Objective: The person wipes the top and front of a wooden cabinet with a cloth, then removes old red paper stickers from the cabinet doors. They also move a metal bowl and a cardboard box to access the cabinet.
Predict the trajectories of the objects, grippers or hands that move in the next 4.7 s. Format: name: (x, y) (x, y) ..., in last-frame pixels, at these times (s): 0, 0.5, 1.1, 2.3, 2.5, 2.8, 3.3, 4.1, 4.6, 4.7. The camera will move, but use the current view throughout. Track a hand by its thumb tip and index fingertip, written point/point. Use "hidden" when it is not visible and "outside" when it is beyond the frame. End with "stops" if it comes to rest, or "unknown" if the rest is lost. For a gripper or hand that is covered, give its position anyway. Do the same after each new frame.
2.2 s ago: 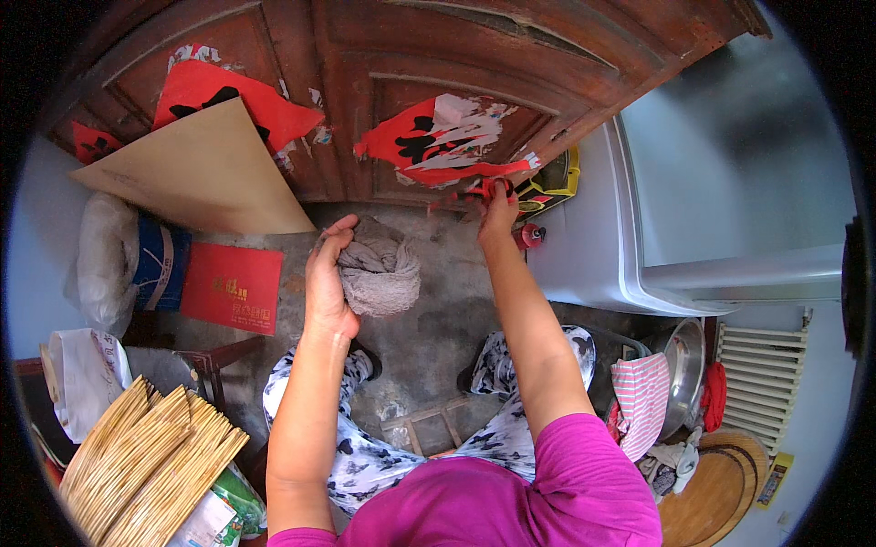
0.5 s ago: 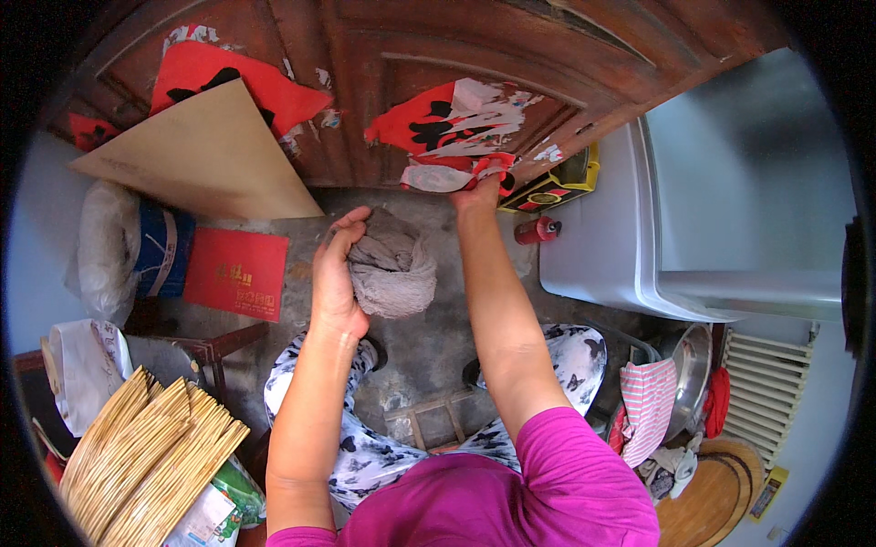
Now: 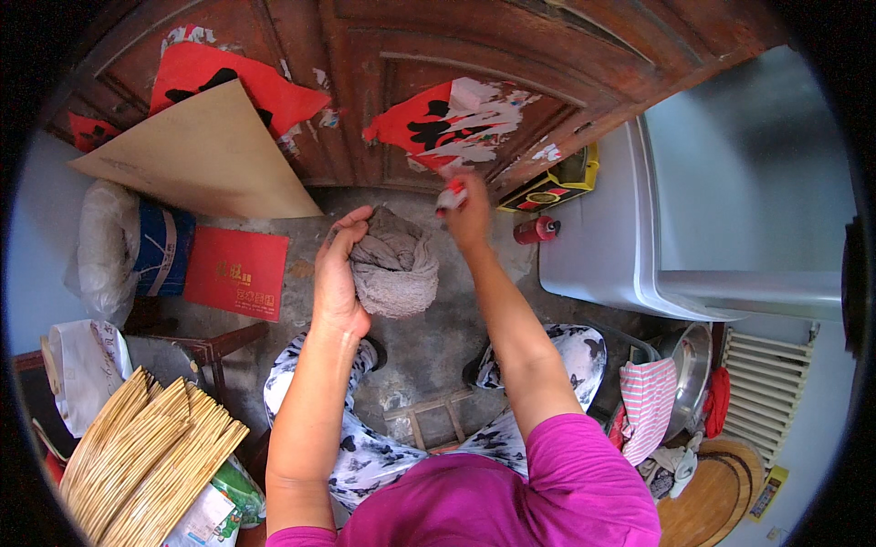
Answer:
gray cleaning cloth: (394, 267) (388, 255) (368, 256) (384, 240) stops
torn red and white sticker strips: (453, 194) (410, 179) (364, 174) (393, 166) (386, 155) (396, 148) (409, 176) (378, 154) (395, 167) (383, 162)
left hand: (358, 226)/(372, 209) (345, 218)/(357, 200) (327, 216)/(341, 200) stops
right hand: (450, 199)/(454, 183) (416, 169)/(412, 177) (411, 134)/(394, 146) (404, 115)/(397, 131) (415, 102)/(396, 119) (409, 105)/(414, 110) (403, 167)/(402, 163) (391, 125)/(383, 141) (400, 136)/(398, 151) (394, 123)/(390, 149)

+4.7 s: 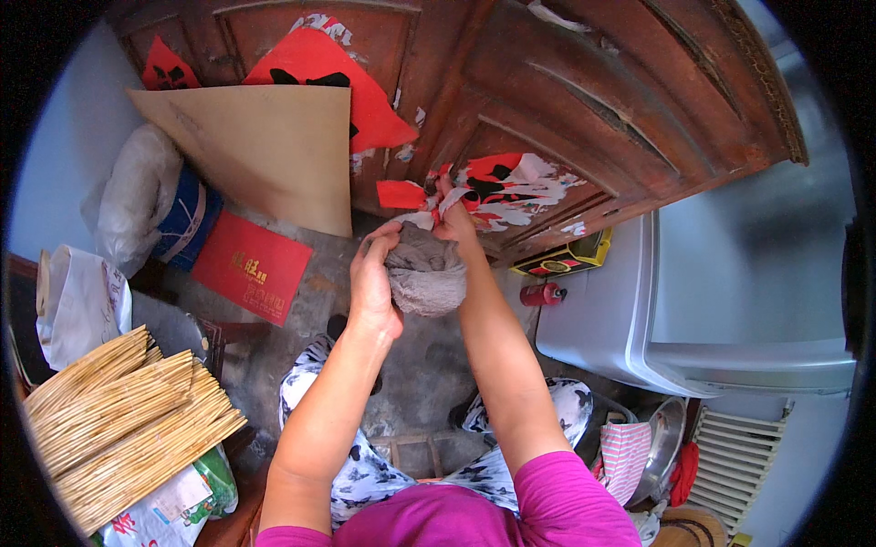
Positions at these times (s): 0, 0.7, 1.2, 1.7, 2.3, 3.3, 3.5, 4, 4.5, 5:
gray cleaning cloth: (427, 273) (427, 276) (434, 273) (437, 276) (427, 273) (440, 288) (428, 280) stops
torn red and white sticker strips: (430, 204) (456, 206) (504, 201) (485, 268) (438, 215) (487, 300) (472, 263) (449, 214) (488, 253) (537, 238)
right hand: (448, 171)/(438, 194) (479, 185)/(474, 188) (529, 168)/(520, 175) (478, 244)/(464, 244) (459, 190)/(447, 196) (485, 285)/(476, 281) (471, 251)/(458, 247) (468, 189)/(463, 187) (501, 238)/(495, 232) (569, 206)/(567, 199)

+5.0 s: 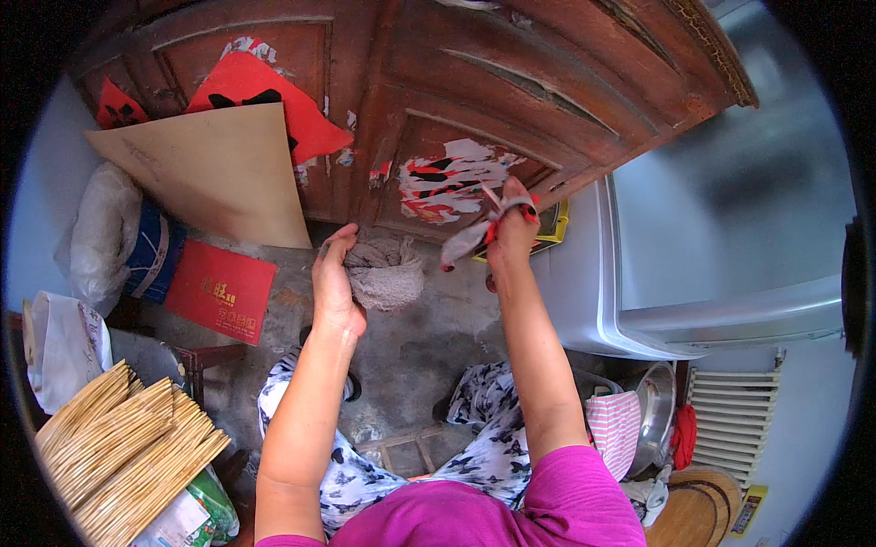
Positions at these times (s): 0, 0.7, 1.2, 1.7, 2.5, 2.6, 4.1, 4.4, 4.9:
gray cleaning cloth: (385, 272) (405, 313) (415, 302) (383, 291) (237, 222) (235, 230) (132, 368) (154, 377) (241, 359)
flat printed cardboard sheet: (215, 171) (215, 171) (215, 171) (215, 171) (218, 195) (217, 197) (146, 264) (150, 258) (138, 252)
torn red and white sticker strips: (490, 223) (467, 214) (455, 250) (464, 262) (459, 277) (461, 278) (463, 284) (463, 279) (470, 284)
left hand: (353, 238)/(360, 225) (412, 245)/(376, 210) (423, 257)/(401, 228) (375, 232)/(360, 217) (236, 148)/(224, 128) (233, 151)/(219, 136) (113, 314)/(107, 312) (135, 320)/(100, 307) (231, 290)/(194, 249)
right hand: (518, 187)/(517, 181) (468, 170)/(464, 168) (436, 231)/(445, 205) (485, 225)/(468, 220) (468, 239)/(464, 238) (468, 239)/(463, 238) (474, 241)/(466, 241) (462, 245)/(461, 240) (476, 245)/(462, 232)

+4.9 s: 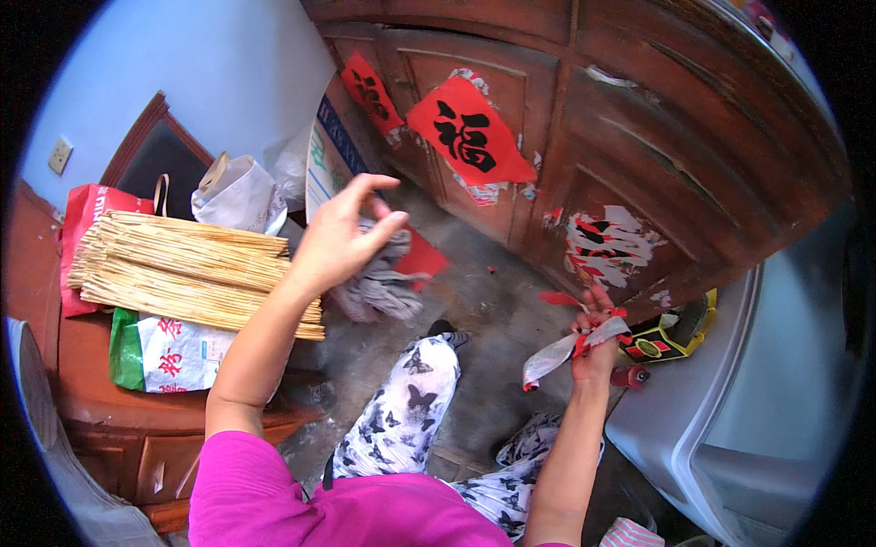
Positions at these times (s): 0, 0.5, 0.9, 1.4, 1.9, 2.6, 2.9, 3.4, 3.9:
gray cleaning cloth: (376, 280) (539, 22) outside outside outside hidden hidden hidden hidden
torn red and white sticker strips: (583, 338) (584, 330) (579, 336) (567, 363) (583, 340) (576, 338) (573, 335) stops
left hand: (399, 219)/(389, 186) outside unknown
right hand: (602, 305)/(596, 290) (595, 310)/(591, 298) (588, 313)/(586, 301) (599, 311)/(596, 300) (598, 310)/(594, 300) (589, 307)/(582, 302) (585, 305)/(578, 300) (579, 301)/(573, 295) (578, 301)/(572, 296)

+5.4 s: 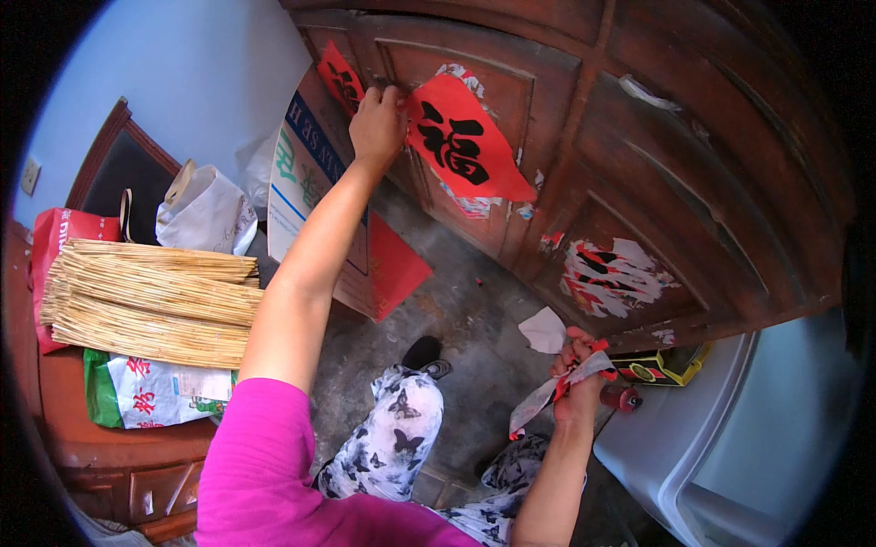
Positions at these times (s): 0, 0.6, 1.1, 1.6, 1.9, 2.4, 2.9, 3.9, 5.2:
red diamond sticker with black character: (457, 142) (456, 142) (456, 142) (458, 143) (457, 143) (457, 143) (457, 143) (458, 142) (437, 135)
left hand: (405, 108)/(398, 93) (412, 184)/(418, 170) (403, 133)/(406, 117) (408, 155)/(414, 141) (402, 215)/(405, 204) (415, 139)/(397, 133) (411, 139)/(395, 138) (486, 197)/(492, 200) (437, 183)/(444, 184)

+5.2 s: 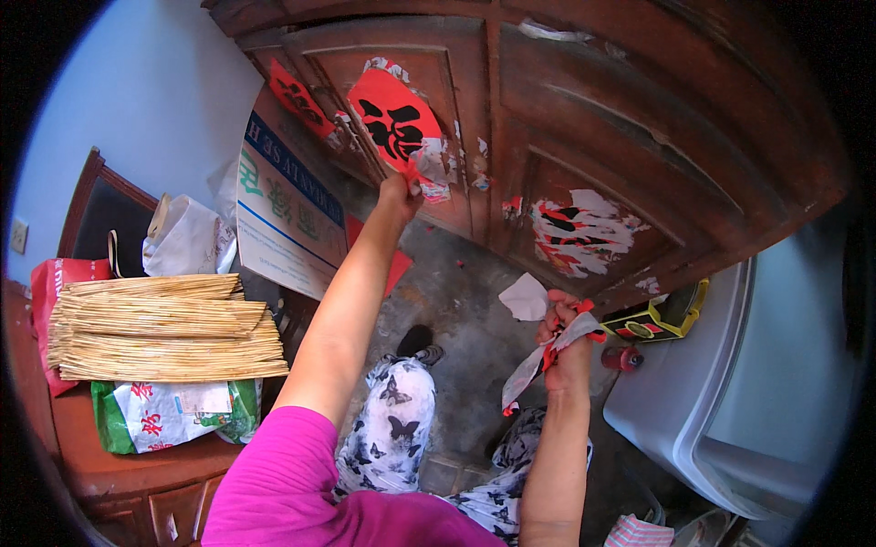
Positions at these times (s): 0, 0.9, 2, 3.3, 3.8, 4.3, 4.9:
left hand: (403, 175)/(409, 175) (450, 125)/(411, 124) (440, 125)/(448, 133) (367, 191)/(362, 190) (376, 74)/(370, 63) (395, 184)/(395, 173) (389, 128)/(379, 127)

